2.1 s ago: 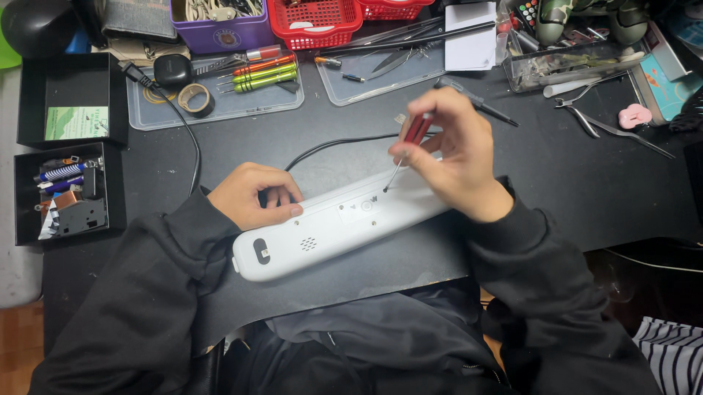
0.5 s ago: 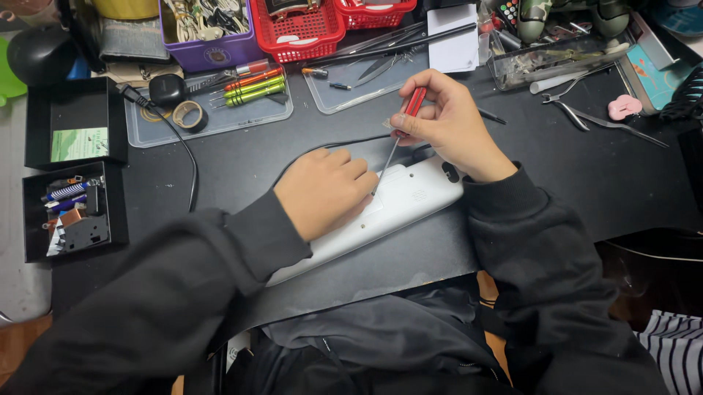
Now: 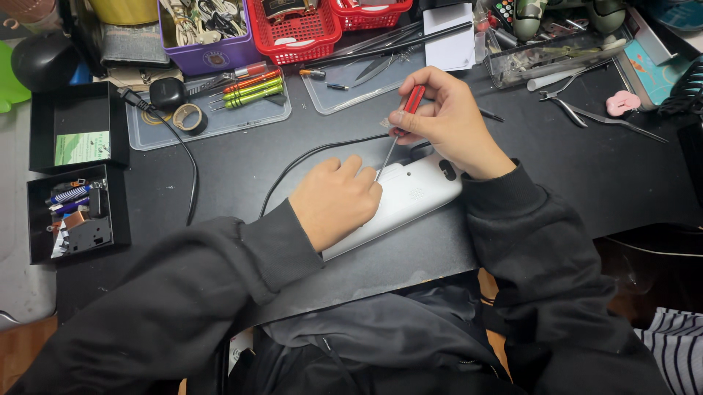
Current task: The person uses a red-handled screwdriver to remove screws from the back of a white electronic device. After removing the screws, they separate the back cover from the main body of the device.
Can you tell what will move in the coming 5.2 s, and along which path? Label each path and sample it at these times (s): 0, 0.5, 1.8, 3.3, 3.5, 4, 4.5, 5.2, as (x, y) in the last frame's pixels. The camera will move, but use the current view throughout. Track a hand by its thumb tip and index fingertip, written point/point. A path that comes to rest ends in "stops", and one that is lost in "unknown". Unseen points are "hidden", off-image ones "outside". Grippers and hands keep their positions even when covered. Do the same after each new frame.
white electronic device: (357, 223) (357, 223) (357, 223) (344, 222) (339, 207) (330, 194) stops
red-handled screwdriver: (401, 127) (402, 129) (407, 126) (415, 117) (422, 111) (446, 102) (442, 112) (429, 133)
left hand: (348, 184)/(352, 209) (362, 192)/(356, 197) (246, 104)/(232, 108) (346, 256)/(334, 189) (329, 245)/(330, 172) (330, 233)/(325, 156) stops
right hand: (388, 116)/(403, 96) (391, 115)/(405, 98) (395, 113)/(412, 96) (407, 95)/(422, 67) (416, 87)/(435, 59) (451, 71)/(482, 43) (439, 96)/(473, 68) (411, 135)/(447, 112)

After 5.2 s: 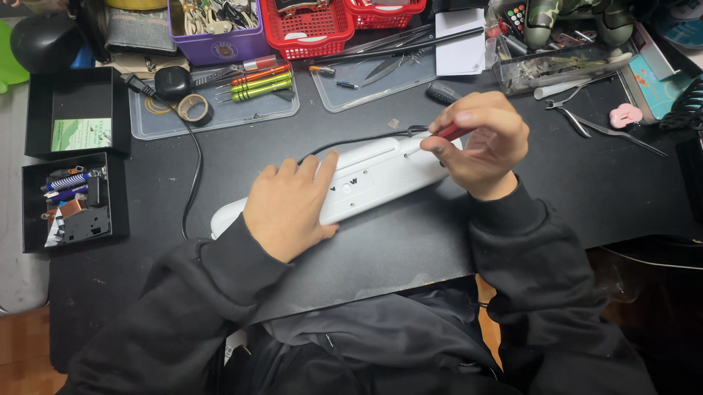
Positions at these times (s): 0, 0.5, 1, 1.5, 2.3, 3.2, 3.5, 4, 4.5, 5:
white electronic device: (341, 191) (342, 207) (342, 204) (342, 204) (347, 203) (344, 205) stops
red-handled screwdriver: (443, 136) (431, 146) (428, 142) (427, 142) (429, 141) (425, 141) (431, 134) stops
left hand: (331, 232)/(332, 157) (337, 244)/(337, 174) stops
right hand: (424, 137)/(462, 116) (413, 149)/(439, 125) (412, 140)/(436, 116) (408, 150)/(428, 122) (420, 159)/(433, 116) (428, 127)/(435, 116) (439, 120)/(443, 102) (425, 127)/(439, 83) (435, 129)/(438, 107) (435, 127)/(439, 91)

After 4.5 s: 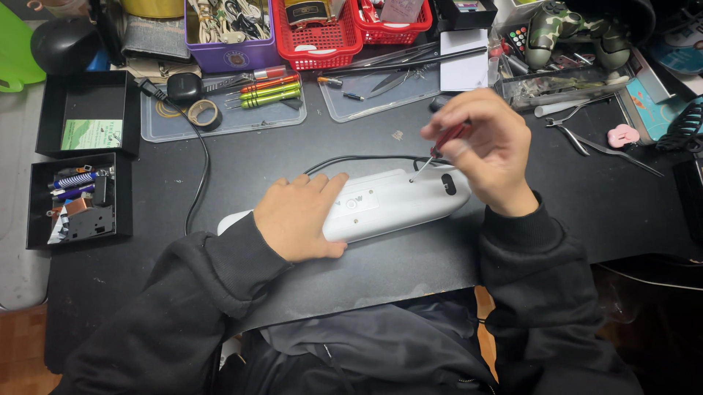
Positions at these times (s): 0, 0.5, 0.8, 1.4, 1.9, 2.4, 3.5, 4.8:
right hand: (441, 141)/(444, 120) (441, 139)/(446, 104) (432, 144)/(439, 118) (457, 130)/(449, 111) (443, 138)/(451, 92) (437, 141)/(446, 98) (446, 127)/(453, 95) (461, 122)/(455, 98)

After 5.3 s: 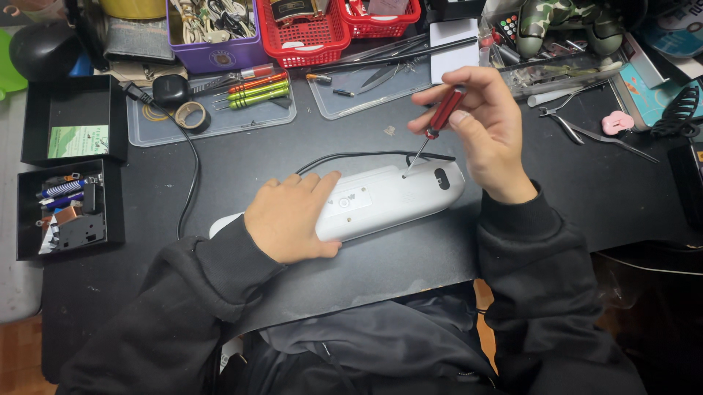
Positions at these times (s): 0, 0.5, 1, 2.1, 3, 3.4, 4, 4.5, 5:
red-handled screwdriver: (434, 129) (433, 127) (440, 121) (442, 134) (447, 142) (454, 128) (456, 130) (454, 136) (453, 139)
right hand: (451, 109)/(449, 86) (448, 110)/(444, 75) (441, 99)/(457, 60) (442, 117)/(465, 91) (446, 126)/(473, 103) (458, 101)/(477, 85) (463, 102)/(485, 87) (456, 117)/(482, 95) (452, 124)/(477, 100)

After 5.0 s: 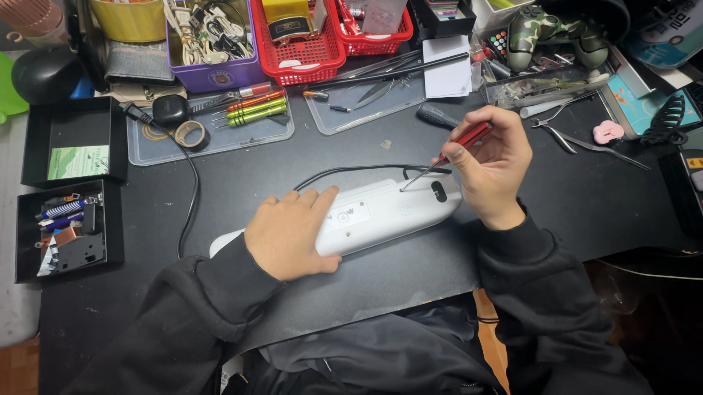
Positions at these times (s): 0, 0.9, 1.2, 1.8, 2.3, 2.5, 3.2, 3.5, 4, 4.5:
red-handled screwdriver: (448, 154) (432, 161) (426, 166) (431, 152) (443, 150) (441, 148) (439, 153) (437, 154) (444, 150) (465, 168)
right hand: (446, 139)/(470, 115) (418, 166)/(442, 116) (426, 167)/(444, 124) (437, 152)/(449, 107) (440, 141)/(467, 99) (441, 142)/(473, 102) (431, 151)/(471, 113) (428, 153)/(467, 114) (441, 137)/(480, 105) (477, 148)/(506, 142)

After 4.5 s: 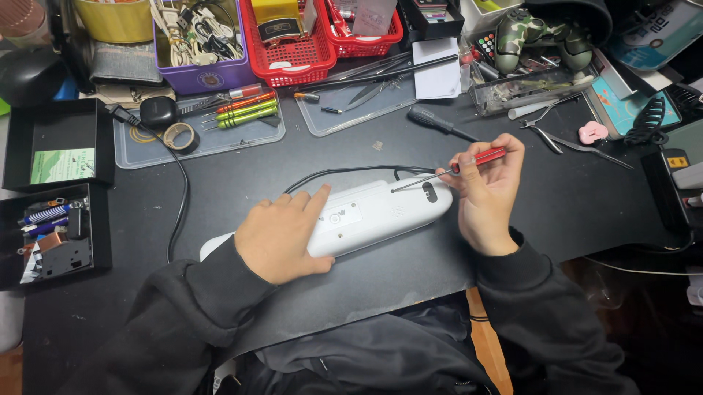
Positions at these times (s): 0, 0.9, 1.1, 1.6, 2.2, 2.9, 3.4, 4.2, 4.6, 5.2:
white electronic device: (326, 225) (334, 237) (330, 229) (325, 229) (335, 257) (339, 271) (344, 275) (340, 246) (341, 246) (312, 220)
red-handled screwdriver: (455, 169) (480, 166) (483, 163) (492, 162) (473, 128) (411, 145) (398, 189) (319, 118) (244, 129) (261, 43)
left hand: (331, 262)/(326, 191) (321, 238)/(320, 202) (313, 212)/(316, 190) (320, 234)/(325, 193) (340, 284)/(348, 274) (316, 314)/(329, 241) (309, 275)/(339, 256) (332, 284)/(333, 212) (333, 283)/(332, 211) (310, 260)/(298, 191)
right hand: (466, 149)/(494, 143) (509, 148)/(527, 137) (510, 146)/(524, 136) (524, 147)/(535, 134) (479, 112)/(500, 104) (403, 150)/(392, 143) (391, 221)/(386, 197) (325, 122)/(319, 128) (246, 140)/(254, 125) (281, 64)/(239, 51)

